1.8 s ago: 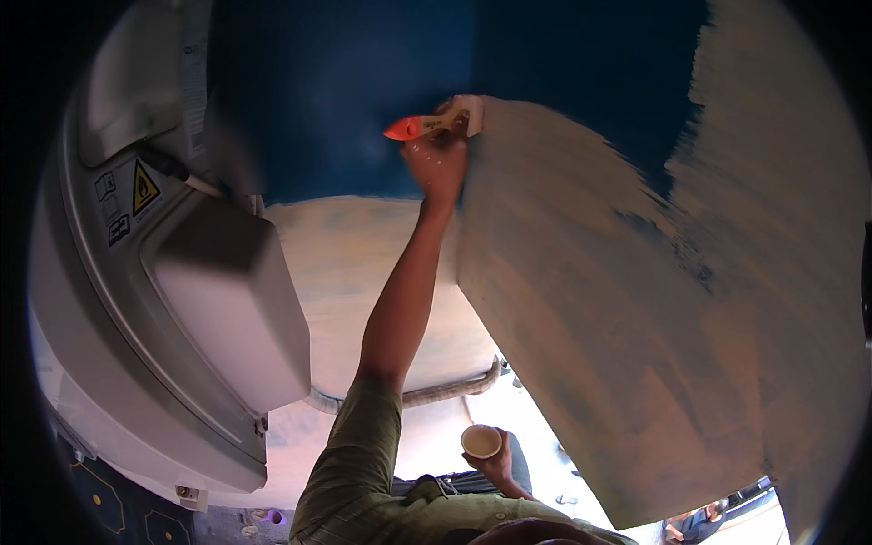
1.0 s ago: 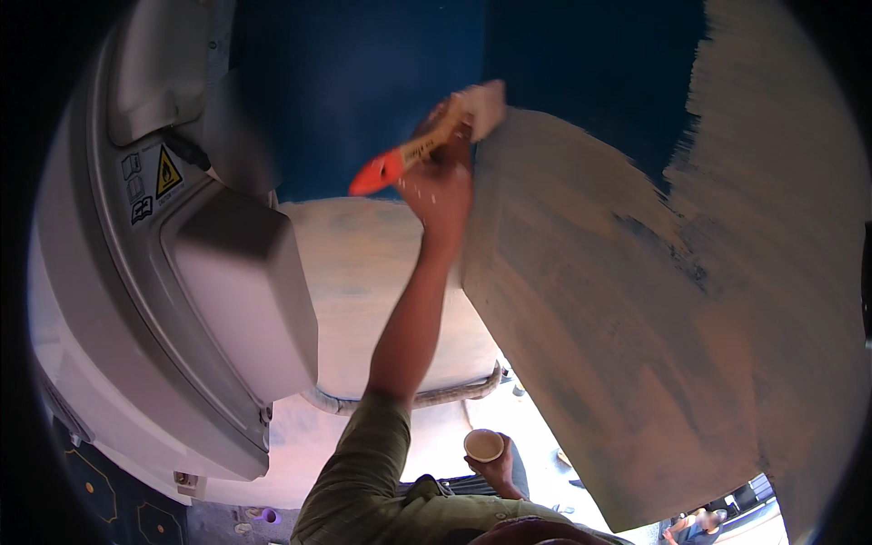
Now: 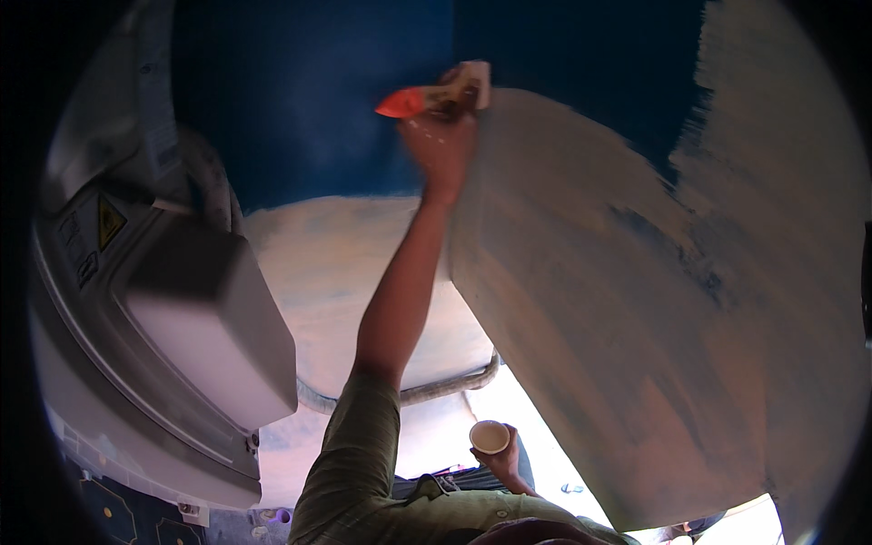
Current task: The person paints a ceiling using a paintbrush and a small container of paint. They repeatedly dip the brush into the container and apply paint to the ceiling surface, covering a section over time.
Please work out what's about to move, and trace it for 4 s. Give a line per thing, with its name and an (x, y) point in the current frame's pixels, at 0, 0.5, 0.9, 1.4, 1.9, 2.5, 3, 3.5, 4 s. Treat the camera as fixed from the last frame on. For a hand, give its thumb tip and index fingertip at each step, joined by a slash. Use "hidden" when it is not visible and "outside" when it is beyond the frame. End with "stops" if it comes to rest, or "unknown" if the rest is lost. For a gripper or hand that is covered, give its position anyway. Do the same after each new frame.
wooden paintbrush with red-tipped handle: (444, 94) (549, 111) (413, 89) (585, 170) (415, 63) (565, 82) (423, 56) (588, 53) (421, 73)
left hand: (476, 86)/(457, 78) (594, 127)/(586, 101) (441, 79)/(430, 74) (650, 185)/(622, 120) (440, 56)/(428, 53) (615, 79)/(593, 49) (447, 53)/(432, 51) (660, 83)/(652, 64) (452, 69)/(443, 59)

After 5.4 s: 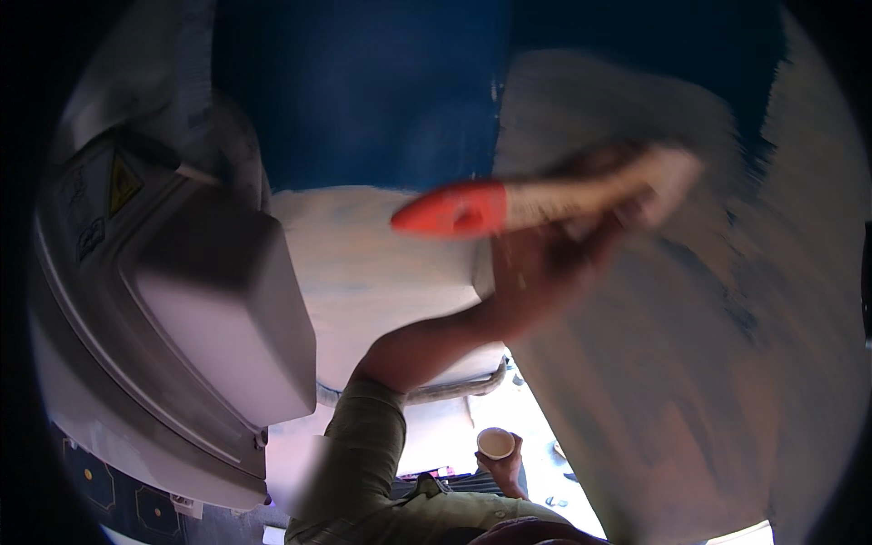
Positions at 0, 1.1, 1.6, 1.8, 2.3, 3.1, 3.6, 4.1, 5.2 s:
wooden paintbrush with red-tipped handle: (572, 198) (571, 294) (442, 133) (443, 135) (452, 138) (571, 375) (450, 171) (582, 391) (470, 159)
left hand: (636, 202)/(630, 148) (608, 284)/(609, 227) (472, 123)/(459, 108) (472, 126)/(460, 113) (471, 135)/(461, 125) (624, 385)/(639, 329) (487, 160)/(466, 145) (600, 362)/(618, 306) (496, 154)/(483, 144)

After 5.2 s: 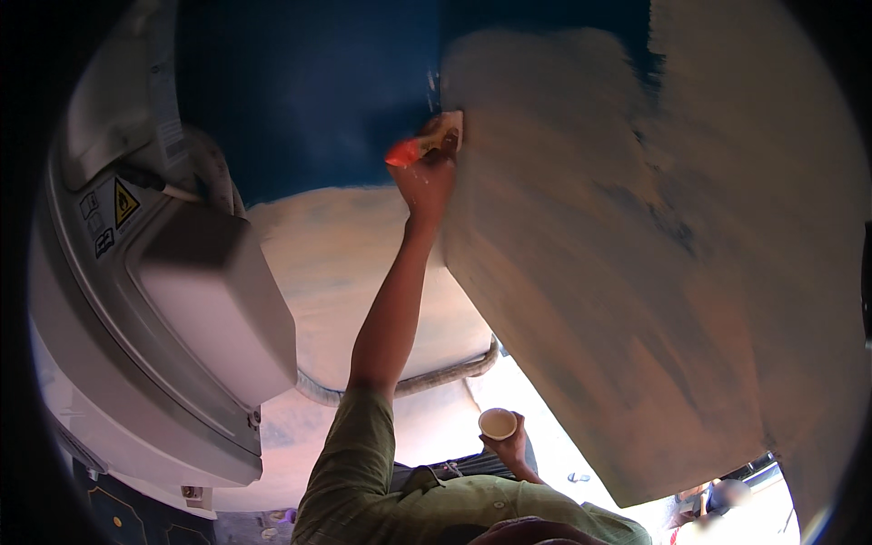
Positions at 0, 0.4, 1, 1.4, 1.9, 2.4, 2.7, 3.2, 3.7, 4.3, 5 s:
wooden paintbrush with red-tipped handle: (431, 142) (528, 234) (423, 200) (408, 150) (474, 187) (609, 397) (500, 205) (400, 141) (514, 260) (391, 148) (460, 157)
left hand: (455, 133)/(441, 126) (603, 236)/(578, 172) (473, 171)/(437, 141) (431, 137)/(419, 127) (517, 169)/(495, 141) (669, 379)/(681, 310) (532, 221)/(507, 160) (424, 128)/(412, 120) (563, 239)/(550, 191) (433, 127)/(407, 109) (509, 138)/(489, 111)

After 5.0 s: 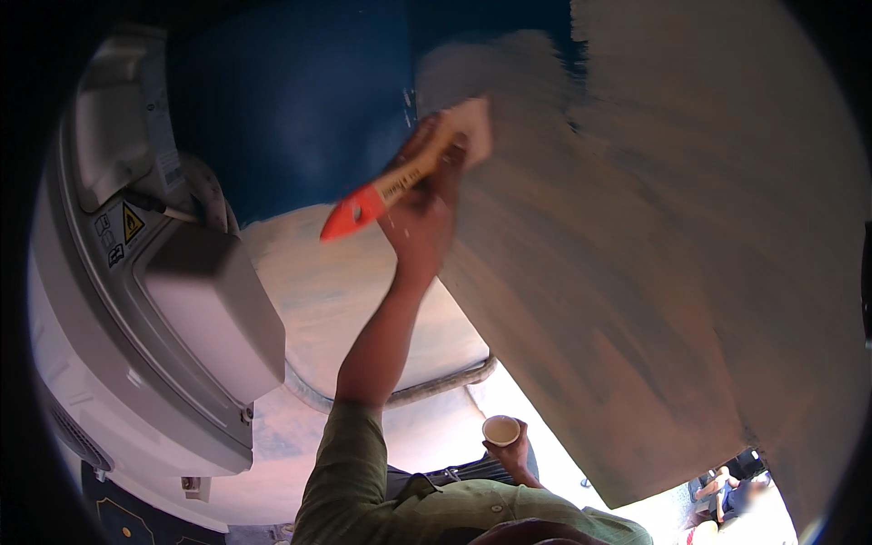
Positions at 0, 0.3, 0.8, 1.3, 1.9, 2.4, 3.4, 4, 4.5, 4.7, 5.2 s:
wooden paintbrush with red-tipped handle: (416, 169) (507, 310) (359, 141) (390, 124) (361, 153) (381, 106) (361, 77) (433, 71) (355, 65) (387, 55) (416, 43)
left hand: (459, 146)/(441, 123) (573, 296)/(534, 207) (383, 122)/(368, 113) (418, 106)/(402, 98) (407, 131)/(372, 102) (402, 92)/(390, 88) (403, 53)/(378, 42) (499, 71)/(473, 50) (390, 44)/(373, 31) (400, 58)/(395, 47) (470, 33)/(458, 19)

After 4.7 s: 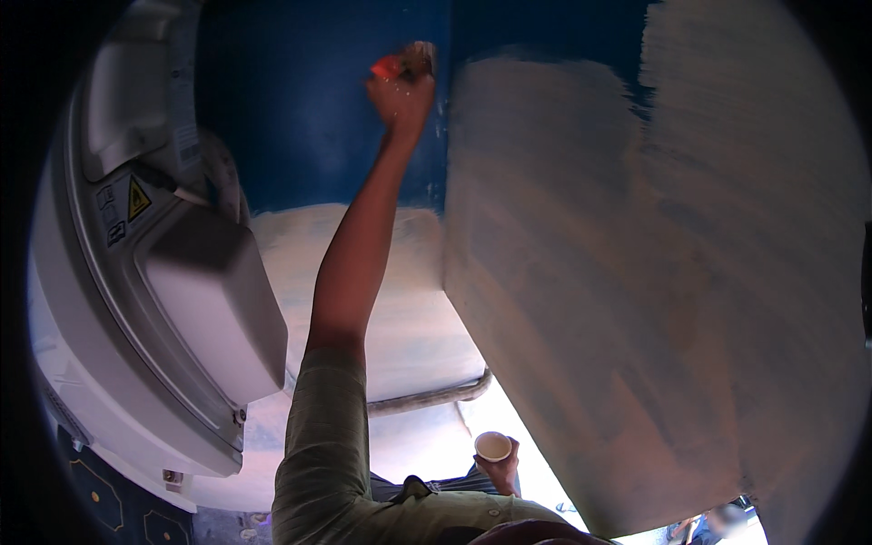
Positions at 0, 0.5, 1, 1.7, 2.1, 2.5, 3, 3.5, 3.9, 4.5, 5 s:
wooden paintbrush with red-tipped handle: (406, 61) (445, 50) (449, 69) (485, 48) (403, 64) (425, 69) (459, 33) (391, 80) (474, 61) (421, 268) (438, 418)
left hand: (418, 65)/(415, 54) (500, 46)/(488, 32) (469, 65)/(471, 54) (553, 65)/(547, 31) (430, 58)/(425, 50) (451, 69)/(437, 55) (486, 28)/(487, 20) (414, 71)/(404, 63) (547, 63)/(520, 42) (461, 281)/(436, 218) (443, 438)/(463, 425)

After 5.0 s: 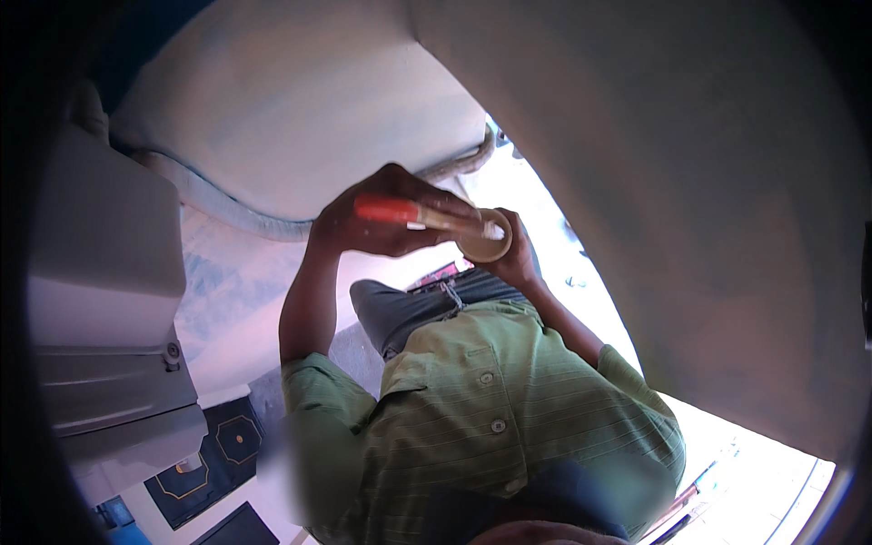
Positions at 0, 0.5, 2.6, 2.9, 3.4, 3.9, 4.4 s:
wooden paintbrush with red-tipped handle: (439, 219) (461, 209) (451, 241) (451, 241) (446, 229) (458, 216) (470, 212)
small paper paint cup: (485, 237) (475, 233) (479, 215) (480, 215) (479, 210) (484, 201) (493, 203)
left hand: (450, 248)/(477, 226) (466, 228)/(459, 207) (447, 247)/(473, 227) (448, 248)/(475, 225) (440, 240)/(466, 215) (448, 230)/(478, 213) (458, 229)/(486, 212)
right hand: (466, 256)/(492, 211) (451, 253)/(479, 202) (457, 235)/(490, 192) (456, 237)/(490, 192) (453, 233)/(488, 185) (459, 223)/(493, 181) (466, 225)/(499, 182)

